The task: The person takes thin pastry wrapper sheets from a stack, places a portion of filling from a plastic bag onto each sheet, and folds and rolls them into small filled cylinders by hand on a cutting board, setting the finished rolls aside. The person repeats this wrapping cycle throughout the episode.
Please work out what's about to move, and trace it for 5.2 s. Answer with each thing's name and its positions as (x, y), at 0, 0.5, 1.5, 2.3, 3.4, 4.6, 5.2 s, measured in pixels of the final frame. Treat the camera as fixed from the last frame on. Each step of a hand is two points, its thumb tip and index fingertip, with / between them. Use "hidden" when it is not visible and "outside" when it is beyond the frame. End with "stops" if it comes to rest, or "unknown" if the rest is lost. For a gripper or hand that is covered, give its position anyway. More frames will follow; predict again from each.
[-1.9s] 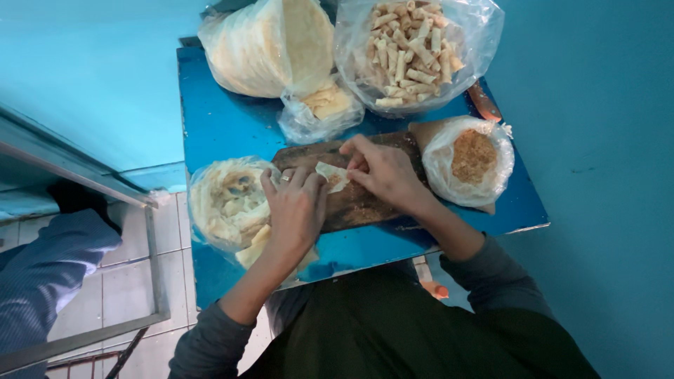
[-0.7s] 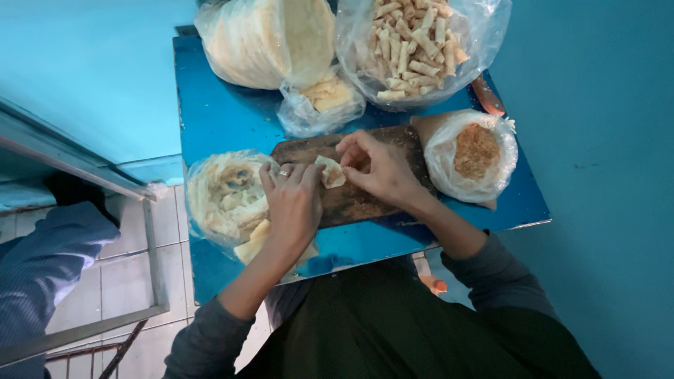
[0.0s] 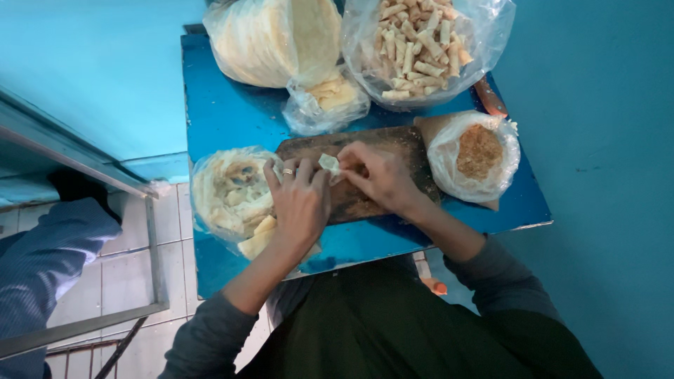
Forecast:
small pastry wrapper with filling: (331, 167) (329, 165) (329, 162) (324, 159) (321, 160) (343, 209) (372, 82)
left hand: (326, 178)/(324, 176) (324, 178)/(323, 173) (323, 173)/(320, 164) (328, 175)/(325, 163) (285, 176)/(290, 148) (340, 218)/(339, 200) (265, 252)/(244, 245)
right hand: (344, 174)/(345, 156) (341, 177)/(340, 168) (336, 173)/(338, 160) (336, 168)/(339, 159) (328, 153)/(331, 145) (360, 210)/(355, 197) (317, 226)/(306, 201)

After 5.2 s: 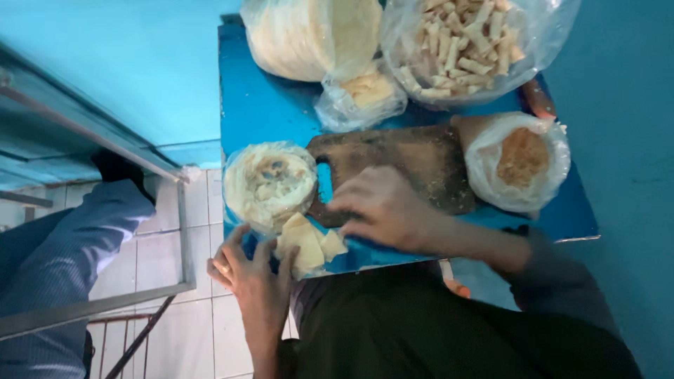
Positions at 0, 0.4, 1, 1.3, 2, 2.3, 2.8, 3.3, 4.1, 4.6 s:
small thin pastry wrapper: hidden (309, 238) (400, 170) (402, 156) (440, 172) (368, 186) (383, 207) (370, 190) (377, 202) (374, 198)
left hand: (293, 251)/(273, 243) (295, 254)/(290, 247) (290, 252)/(268, 237) (290, 243)/(277, 233) (337, 244)/(331, 231) (345, 246)/(342, 229) (365, 207)/(360, 186) (344, 203)/(358, 192) (365, 212)/(371, 211) (357, 211)/(367, 210)
right hand: (347, 230)/(338, 204) (329, 249)/(310, 212) (396, 175)/(403, 167) (420, 161)/(425, 158) (436, 180)/(438, 163) (374, 179)/(377, 169) (388, 188)/(380, 170) (382, 197)/(382, 189) (390, 203)/(397, 186) (392, 200)/(398, 186)

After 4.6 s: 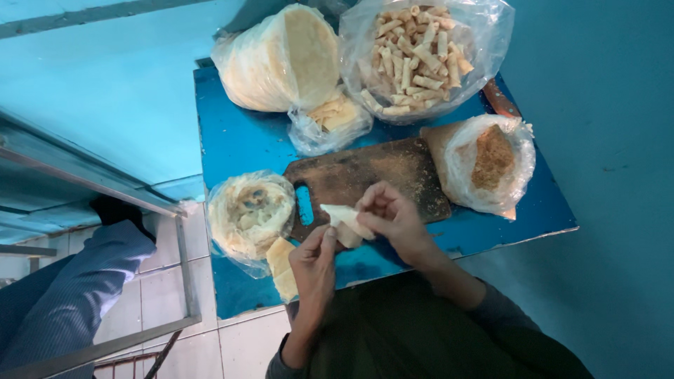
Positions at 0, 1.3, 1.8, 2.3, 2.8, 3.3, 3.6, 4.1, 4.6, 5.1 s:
small thin pastry wrapper: (345, 217) (344, 224) (369, 229) (362, 208) (354, 196) (322, 205) (333, 208) (352, 215) stops
small thin pastry wrapper: (349, 235) (346, 183) stops
left hand: (331, 230)/(341, 228) (338, 248)/(340, 231) (342, 237)/(341, 209) (344, 214)/(343, 200) (346, 214)/(344, 200) (356, 227)/(346, 209) (357, 233)/(346, 207) (344, 231)/(332, 209) stops
right hand: (362, 217)/(366, 203) (363, 236)/(359, 206) (378, 234)/(366, 191) (375, 207)/(371, 170) (364, 200)/(359, 170) (307, 201)/(274, 195) (247, 206)/(235, 203) (255, 201)/(256, 196) (253, 197)/(232, 207) (253, 205)/(245, 212)

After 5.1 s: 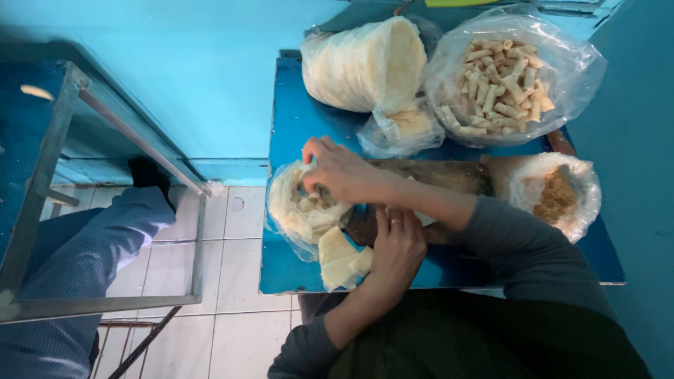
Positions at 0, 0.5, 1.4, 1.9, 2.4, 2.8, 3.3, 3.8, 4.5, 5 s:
small thin pastry wrapper: (423, 218) hidden hidden (422, 204) (428, 201) (430, 200) (441, 200) (441, 201) (418, 199) (417, 200)
left hand: (413, 232)/(406, 208) (414, 238)/(411, 216) (414, 238)/(412, 217) (416, 232)/(413, 204) (422, 229)/(420, 204) (421, 228)/(422, 203) (431, 227)/(434, 204) (414, 215)/(417, 196) (397, 211)/(395, 199) (399, 213)/(398, 208)
right hand: (327, 189)/(320, 193) (326, 199)/(311, 190) (360, 200)/(349, 205) (442, 208)/(420, 191) (447, 193)/(433, 167) (546, 205)/(537, 176) (582, 211)/(595, 175) (557, 206)/(576, 176) (421, 214)/(423, 194) (432, 216)/(439, 191)

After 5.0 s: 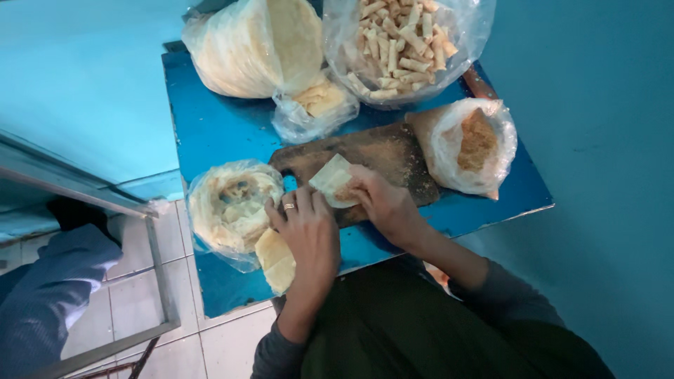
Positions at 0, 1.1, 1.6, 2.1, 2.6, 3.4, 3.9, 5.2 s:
small thin pastry wrapper: (335, 184) (349, 182) (347, 181) (344, 183) (347, 179) (343, 179) (344, 174) (343, 171)
left hand: (320, 203)/(318, 197) (341, 203)/(347, 183) (343, 195)/(340, 187) (335, 211)/(335, 199) (335, 201)/(337, 189) (335, 194)/(332, 189) (333, 185)/(330, 181) (337, 182)/(335, 161)
right hand: (354, 197)/(354, 170) (372, 186)/(378, 157) (362, 191)/(366, 166) (367, 203)/(355, 189) (359, 196)/(359, 188) (357, 192)/(359, 185) (355, 192)/(354, 185) (350, 179)/(353, 170)

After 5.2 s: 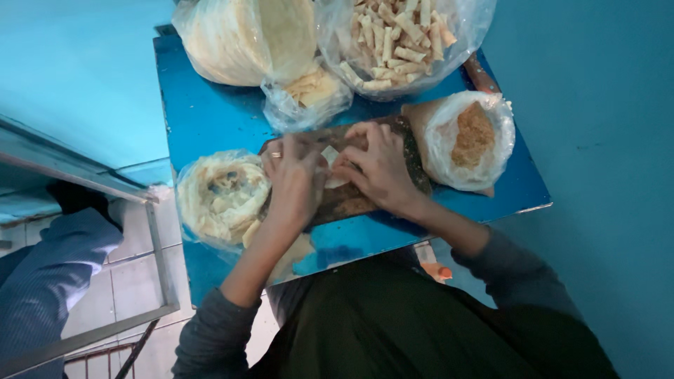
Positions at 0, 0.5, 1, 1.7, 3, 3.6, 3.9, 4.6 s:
small thin pastry wrapper: (331, 165) (331, 159) (344, 170) (358, 203) (356, 204) (361, 207) (361, 201) (350, 200)
left hand: (324, 176)/(322, 154) (304, 157)/(292, 132) (329, 184)/(321, 149) (360, 217)/(349, 189) (357, 212)/(354, 199) (359, 215)/(356, 203) (358, 209)/(354, 199) (353, 214)/(339, 183)
right hand: (337, 173)/(341, 164) (332, 147)/(334, 133) (354, 175)/(342, 138) (374, 206)/(381, 174) (377, 202)/(371, 155) (377, 206)/(373, 162) (368, 205)/(381, 165) (369, 197)/(383, 152)

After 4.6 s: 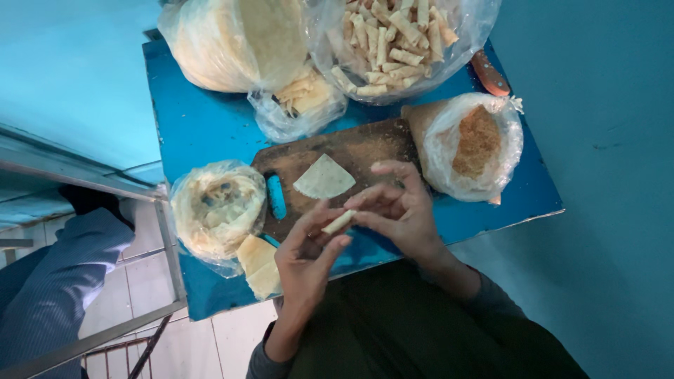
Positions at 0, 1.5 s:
left hand: (343, 237)/(327, 205) (342, 239)/(341, 219)
right hand: (360, 218)/(374, 170) (355, 228)/(354, 188)

